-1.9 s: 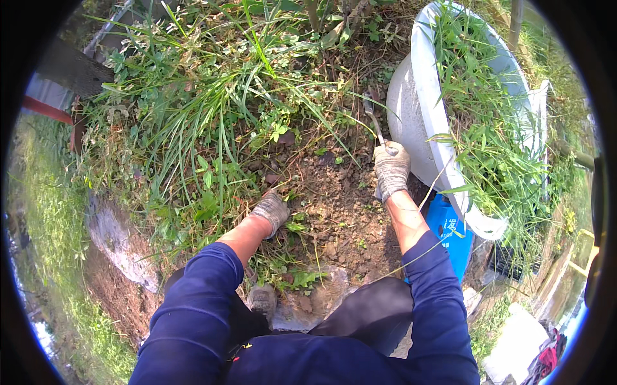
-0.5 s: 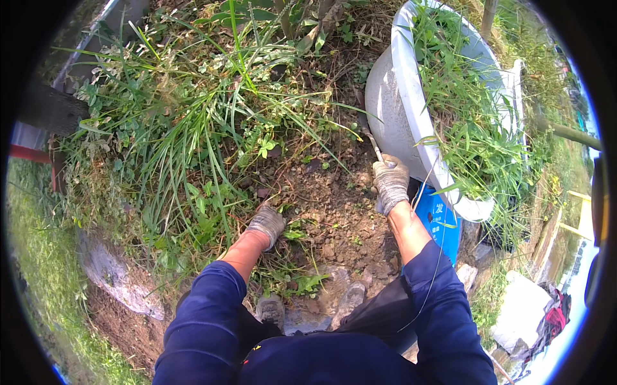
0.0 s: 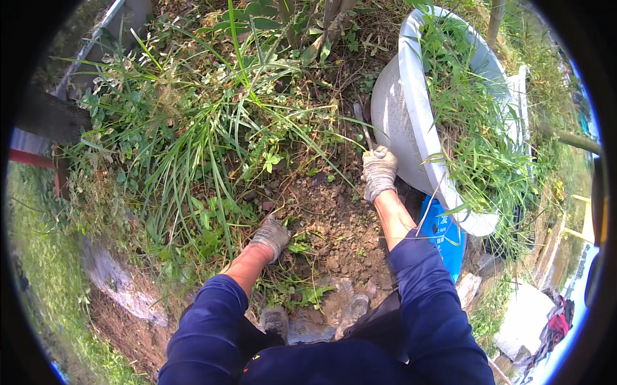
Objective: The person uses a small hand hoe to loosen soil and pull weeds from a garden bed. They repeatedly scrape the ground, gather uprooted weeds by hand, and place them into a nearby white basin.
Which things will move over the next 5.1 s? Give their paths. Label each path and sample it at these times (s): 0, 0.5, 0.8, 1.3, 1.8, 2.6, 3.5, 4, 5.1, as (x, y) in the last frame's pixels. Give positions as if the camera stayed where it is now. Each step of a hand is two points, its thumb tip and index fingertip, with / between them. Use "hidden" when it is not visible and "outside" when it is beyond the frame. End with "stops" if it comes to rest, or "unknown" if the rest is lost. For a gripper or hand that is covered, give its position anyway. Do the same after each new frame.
small metal hand hoe: (366, 135) (357, 113) (358, 132) (357, 132) (362, 111) (369, 141) (363, 135) (366, 181) (343, 166)
right hand: (367, 161)/(368, 156) (356, 127)/(359, 123) (358, 150)/(360, 143) (358, 149)/(359, 142) (358, 135)/(359, 132) (371, 158)/(370, 149) (372, 165)/(372, 154) (376, 217)/(378, 202) (345, 201)/(350, 189)

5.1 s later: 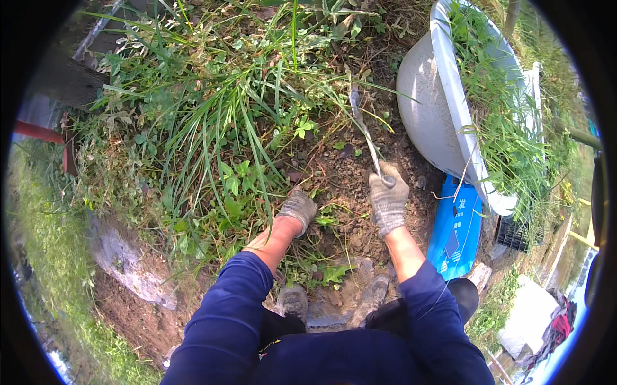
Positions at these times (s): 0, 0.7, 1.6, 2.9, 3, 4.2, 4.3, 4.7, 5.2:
small metal hand hoe: (369, 142) (358, 188) (347, 192) stops
bunch of uprooted weeds: (303, 229) (303, 230) (300, 231) (301, 228) (300, 227) (273, 183) stops
brown weed stems with a pale leaf: hidden hidden hidden (356, 77) (313, 129) hidden hidden hidden hidden
left hand: (305, 211)/(303, 211) (303, 212)/(305, 210) (305, 215)/(304, 216) (304, 215)/(303, 211) (307, 216)/(307, 205) (266, 178)/(262, 172) (265, 176)/(263, 173) (265, 175)/(264, 173) (264, 181)/(260, 169)
right hand: (374, 174)/(378, 163) (344, 231)/(359, 213) (359, 51)/(393, 56) (347, 91)/(350, 97) (311, 151)/(312, 150) (334, 71)/(351, 55) (331, 70)/(357, 59) (335, 77)/(339, 79) (308, 150)/(310, 148)

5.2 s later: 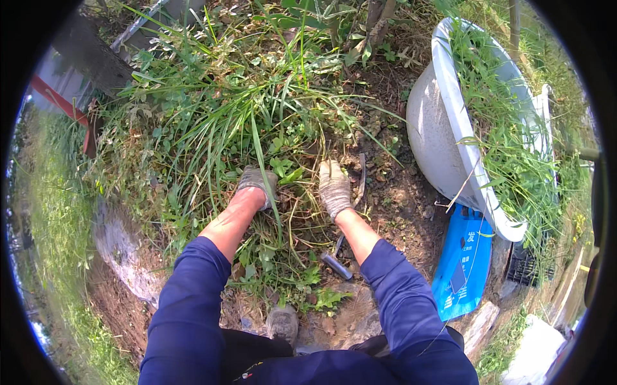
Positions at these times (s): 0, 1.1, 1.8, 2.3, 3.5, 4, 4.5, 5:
small metal hand hoe: (356, 203) (352, 209) (373, 124) (380, 110) (363, 109) (372, 119) (371, 129) (378, 191)
bunch of uprooted weeds: (281, 200) (232, 213) (238, 209) (239, 212) (236, 213) (238, 209) stops
left hand: (269, 196)/(267, 185) (217, 203)/(221, 188) (232, 196)/(237, 174) (232, 189)/(234, 178) (229, 188)/(231, 179) (232, 189)/(234, 175) (234, 181)/(230, 173) (236, 187)/(238, 178)
right hand: (315, 170)/(317, 169) (325, 265)/(339, 230) (370, 147)/(384, 138) (384, 128)/(392, 123) (355, 129)/(365, 126) (374, 147)/(380, 138) (366, 165)/(372, 151) (356, 84)/(354, 77)

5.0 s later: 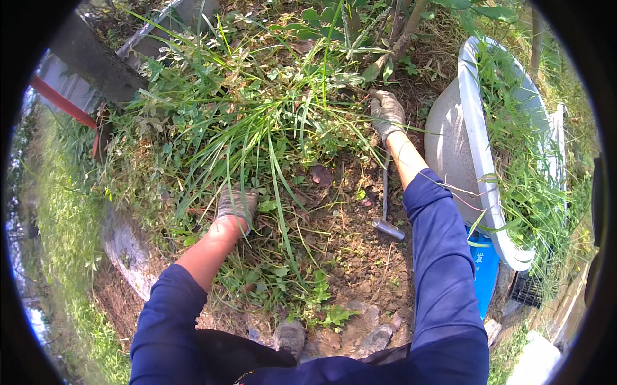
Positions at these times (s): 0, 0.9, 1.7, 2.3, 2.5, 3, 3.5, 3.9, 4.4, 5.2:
bunch of uprooted weeds: (255, 226) (257, 230) (258, 227) (256, 223) (257, 224) (244, 227) (246, 224) (249, 227) (283, 266) (312, 281)
handful of dry twigs: hidden hidden (359, 134) (410, 157) (421, 155) (425, 206) (408, 233) (410, 234) (398, 224) hidden
left hand: (249, 203)/(251, 193) (249, 216)/(252, 193) (254, 196)/(246, 185) (249, 196)/(250, 187) (247, 197)/(251, 188) (243, 196)/(249, 182) (236, 202)/(242, 183) (238, 207)/(246, 185) (268, 262)/(283, 241) (302, 284)/(316, 259)
right hand: (375, 101)/(373, 93) (361, 97)/(364, 96) (360, 148)/(368, 139) (400, 164)/(401, 168) (408, 166)/(406, 168) (422, 224)/(424, 223) (411, 245)/(414, 236) (416, 245)/(414, 233) (393, 238)/(394, 234) (319, 264)/(312, 261)

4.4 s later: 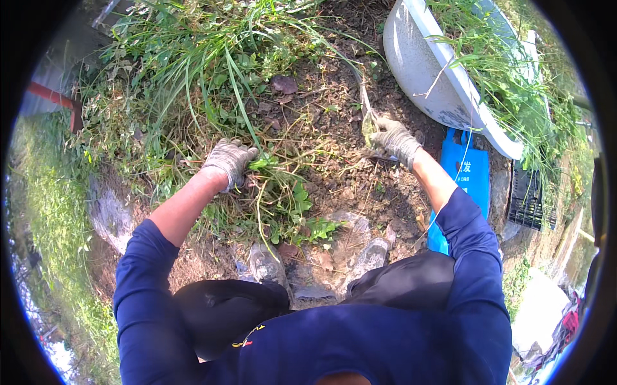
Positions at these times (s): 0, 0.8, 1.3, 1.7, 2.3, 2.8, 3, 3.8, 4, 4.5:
small metal hand hoe: (364, 98) (364, 98) (363, 108) (367, 108) (408, 149) (409, 149) (409, 150) (411, 152) (411, 152) (397, 151)
bunch of uprooted weeds: (258, 181) (292, 196) (196, 154) (183, 165) stops
left hand: (242, 177)/(254, 153) (279, 195)/(290, 167) (167, 143)/(169, 121) (160, 164)/(156, 131) (330, 95)/(317, 80) (353, 172)/(363, 150) (350, 175)/(359, 154) (353, 206)/(367, 206) (350, 208)/(355, 207) (285, 138)/(288, 124)
right hand: (368, 139)/(369, 137) (295, 175)/(288, 174) (368, 137)/(378, 132) (375, 150)/(378, 149) (419, 182)/(407, 184) (415, 176)/(407, 180) (413, 175)/(406, 180) (413, 175)/(407, 179) (414, 176)/(408, 180) (408, 190)/(407, 189)

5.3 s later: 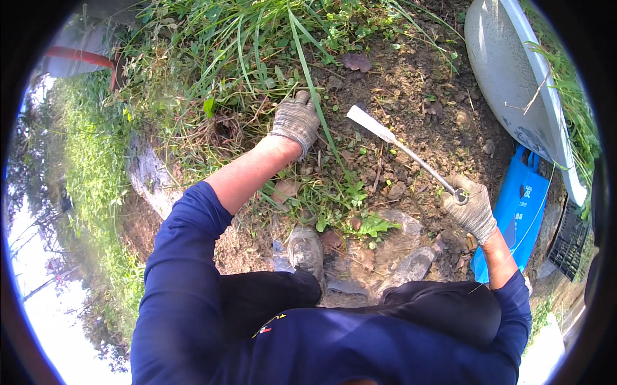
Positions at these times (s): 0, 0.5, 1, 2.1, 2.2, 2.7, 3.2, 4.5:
small metal hand hoe: (410, 154) (391, 138) (379, 130) (383, 149) (388, 149) (411, 168) (414, 179) (394, 103)
left hand: (311, 123)/(315, 111) (307, 117)/(308, 96) (312, 109)/(307, 98) (319, 125)/(321, 114) (316, 133)/(322, 117) (357, 126)/(368, 111) (356, 128)/(361, 119) (308, 73)/(316, 64)
right hand: (440, 191)/(439, 180) (419, 164)/(415, 153) (411, 162)/(410, 149) (419, 186)/(417, 173) (424, 187)/(421, 173) (440, 209)/(440, 195) (446, 224)/(445, 210) (429, 140)/(425, 127)

